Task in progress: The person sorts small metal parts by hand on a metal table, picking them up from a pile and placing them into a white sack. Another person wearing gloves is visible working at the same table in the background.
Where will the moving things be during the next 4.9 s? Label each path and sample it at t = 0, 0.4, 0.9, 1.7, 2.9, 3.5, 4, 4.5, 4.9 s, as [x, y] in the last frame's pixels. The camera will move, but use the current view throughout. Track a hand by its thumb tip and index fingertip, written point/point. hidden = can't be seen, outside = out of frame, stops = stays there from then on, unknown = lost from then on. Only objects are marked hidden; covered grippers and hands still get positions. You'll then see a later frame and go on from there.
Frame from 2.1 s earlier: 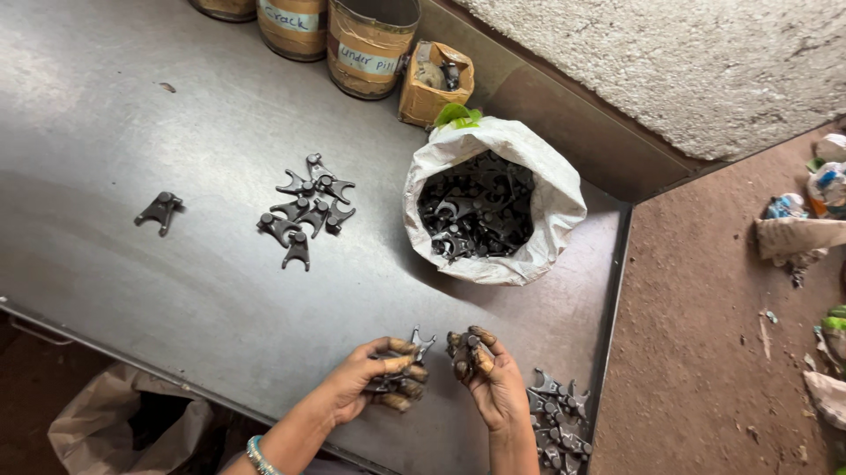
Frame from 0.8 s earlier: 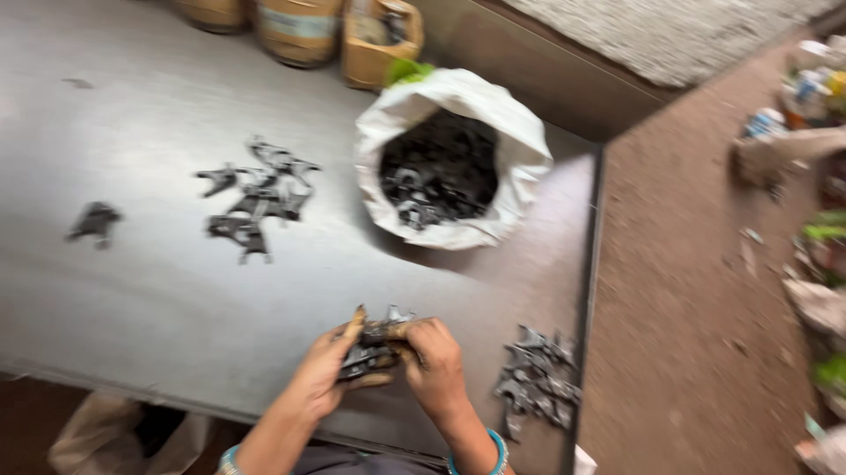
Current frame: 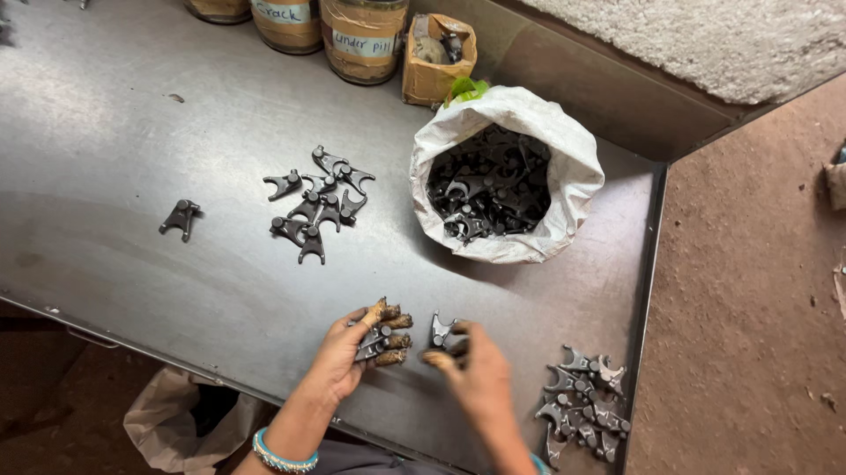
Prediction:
handful of metal shift forks: [373, 344] [378, 347] [452, 233] hidden hidden hidden hidden hidden hidden
metal shift fork: [443, 332] [463, 336] [508, 267] hidden hidden hidden hidden hidden hidden
small pile of metal shift forks: [319, 202] [319, 202] [319, 202] [304, 210] [448, 307] stops
metal shift fork: hidden hidden hidden hidden [423, 356] [471, 368] [373, 325] [407, 359] hidden
metal shift fork: hidden hidden hidden hidden hidden hidden [466, 379] [502, 372] hidden
left hand: [380, 302]/[397, 305] [388, 312]/[401, 313] [448, 202]/[456, 187] [262, 252]/[215, 176] [419, 316]/[411, 284] [457, 354]/[461, 340] [378, 296]/[393, 287] [418, 313]/[442, 319] [426, 322]/[451, 335]
right hand: [436, 355]/[461, 332] [481, 339]/[474, 330] [526, 258]/[518, 250] [292, 221]/[298, 145] [423, 380]/[430, 360] [486, 362]/[478, 346] [446, 383]/[466, 368] [519, 360]/[510, 355] [482, 343]/[487, 316]

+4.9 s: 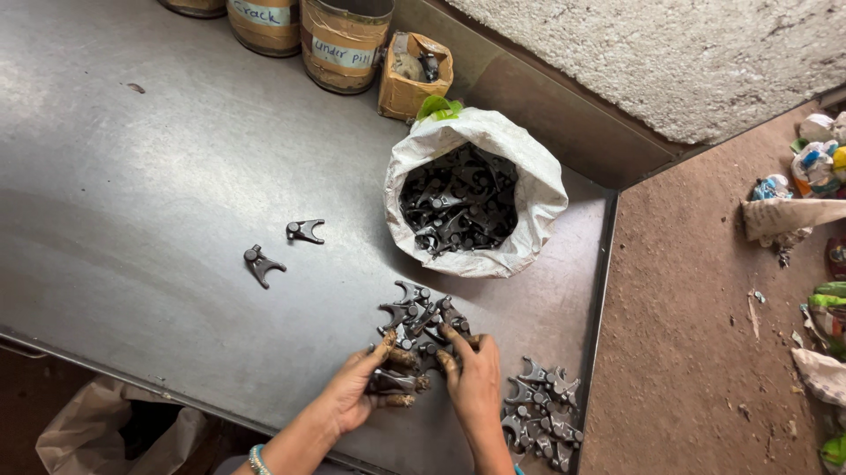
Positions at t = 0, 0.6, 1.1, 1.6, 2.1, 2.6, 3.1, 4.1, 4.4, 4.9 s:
metal shift fork: [431, 355] [470, 374] hidden hidden hidden hidden hidden hidden hidden hidden
handful of metal shift forks: [394, 381] [390, 392] [378, 385] [403, 399] [387, 392] [400, 394] [397, 391] hidden hidden hidden
metal shift fork: hidden hidden hidden [454, 321] [468, 355] hidden hidden hidden hidden hidden
metal shift fork: hidden hidden hidden hidden [448, 314] [448, 312] [456, 363] hidden hidden hidden
metal shift fork: hidden hidden hidden hidden hidden hidden hidden [428, 356] [431, 366] [411, 371]
left hand: [391, 334]/[414, 347] [399, 344]/[418, 342] [379, 340]/[401, 338] [407, 355]/[436, 361] [392, 347]/[419, 350] [394, 350]/[424, 358] [393, 350]/[418, 351] [447, 213]/[453, 198] [410, 343]/[416, 313] [399, 347]/[398, 339]
right hand: [444, 356]/[451, 329] [487, 376]/[474, 363] [425, 364]/[437, 347] [445, 366]/[447, 351] [477, 364]/[487, 341] [441, 332]/[448, 294] [464, 374]/[470, 351] [423, 364]/[439, 351] [437, 379]/[447, 365] [436, 372]/[423, 365]

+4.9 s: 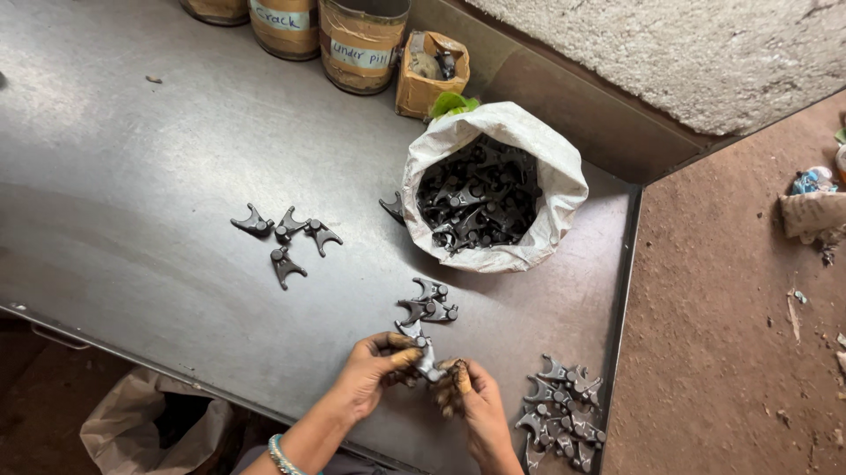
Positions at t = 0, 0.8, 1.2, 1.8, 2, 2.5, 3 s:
metal shift fork: [414, 335] [480, 368] [453, 367] hidden hidden hidden hidden
handful of metal shift forks: hidden hidden [407, 357] [399, 375] [403, 380] [381, 372] [380, 370]
left hand: [418, 344]/[417, 336] [453, 343]/[451, 297] [413, 314]/[437, 324] [410, 336]/[423, 333] [410, 334]/[435, 340] [386, 329]/[405, 333] [374, 332]/[410, 333]
right hand: [455, 370]/[442, 363] [496, 369]/[492, 354] [470, 361]/[465, 346] [483, 353]/[482, 339] [455, 348]/[453, 337] [488, 345]/[485, 339] [432, 363]/[452, 342]

